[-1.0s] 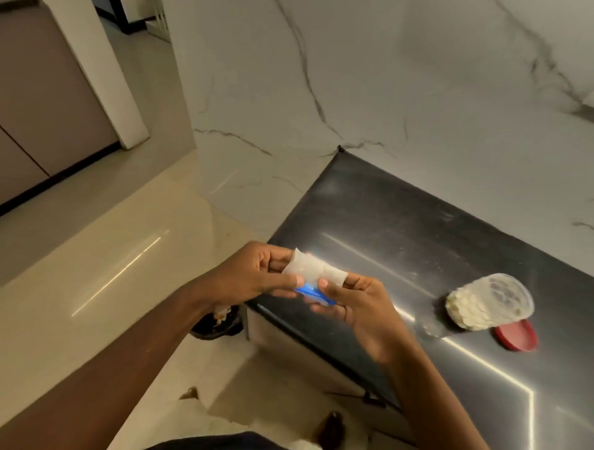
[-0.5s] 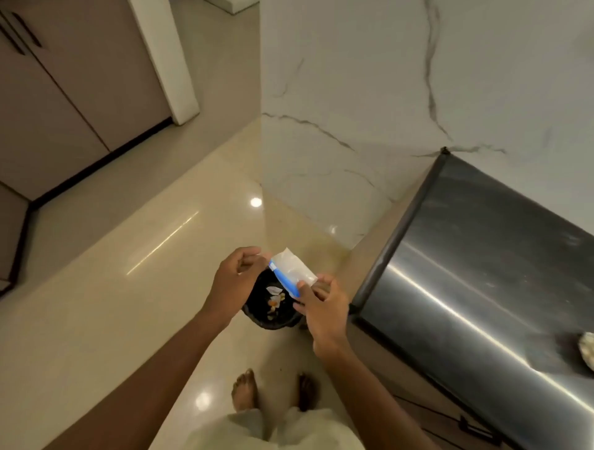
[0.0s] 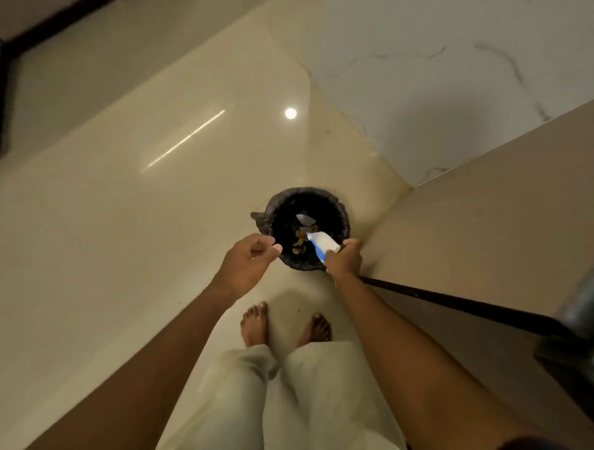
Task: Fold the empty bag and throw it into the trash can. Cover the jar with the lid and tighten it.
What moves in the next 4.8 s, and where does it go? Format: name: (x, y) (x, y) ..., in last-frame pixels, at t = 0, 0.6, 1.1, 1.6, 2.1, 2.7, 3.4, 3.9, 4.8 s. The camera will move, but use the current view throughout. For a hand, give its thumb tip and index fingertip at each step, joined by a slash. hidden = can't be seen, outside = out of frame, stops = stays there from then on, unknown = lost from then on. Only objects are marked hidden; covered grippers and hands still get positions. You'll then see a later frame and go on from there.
white and blue plastic bag: (324, 245) (297, 235) (297, 235) (297, 235) hidden hidden hidden hidden hidden
left hand: (279, 248)/(277, 246) (261, 241)/(262, 233) (295, 293)/(308, 262) outside outside outside outside outside outside
right hand: (333, 256)/(344, 248) (309, 242)/(315, 240) (413, 239)/(404, 242) outside outside outside outside outside outside

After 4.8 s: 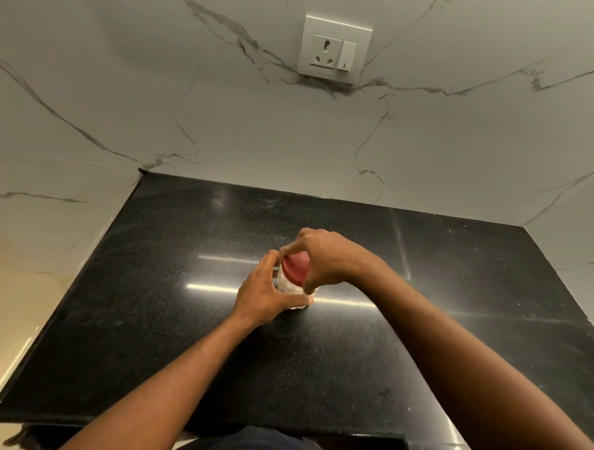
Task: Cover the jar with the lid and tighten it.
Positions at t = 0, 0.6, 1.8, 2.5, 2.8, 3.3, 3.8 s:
left hand: (315, 300)/(292, 255) (313, 300)/(290, 261) (314, 299)/(289, 261) (314, 299)/(286, 263) (316, 299)/(288, 264) (315, 299)/(286, 264) (290, 297)/(281, 262)
right hand: (302, 289)/(279, 248) (278, 278)/(296, 247) (306, 288)/(276, 259) (297, 285)/(275, 254) (275, 255)/(317, 261) (285, 284)/(303, 246) (284, 291)/(307, 256)

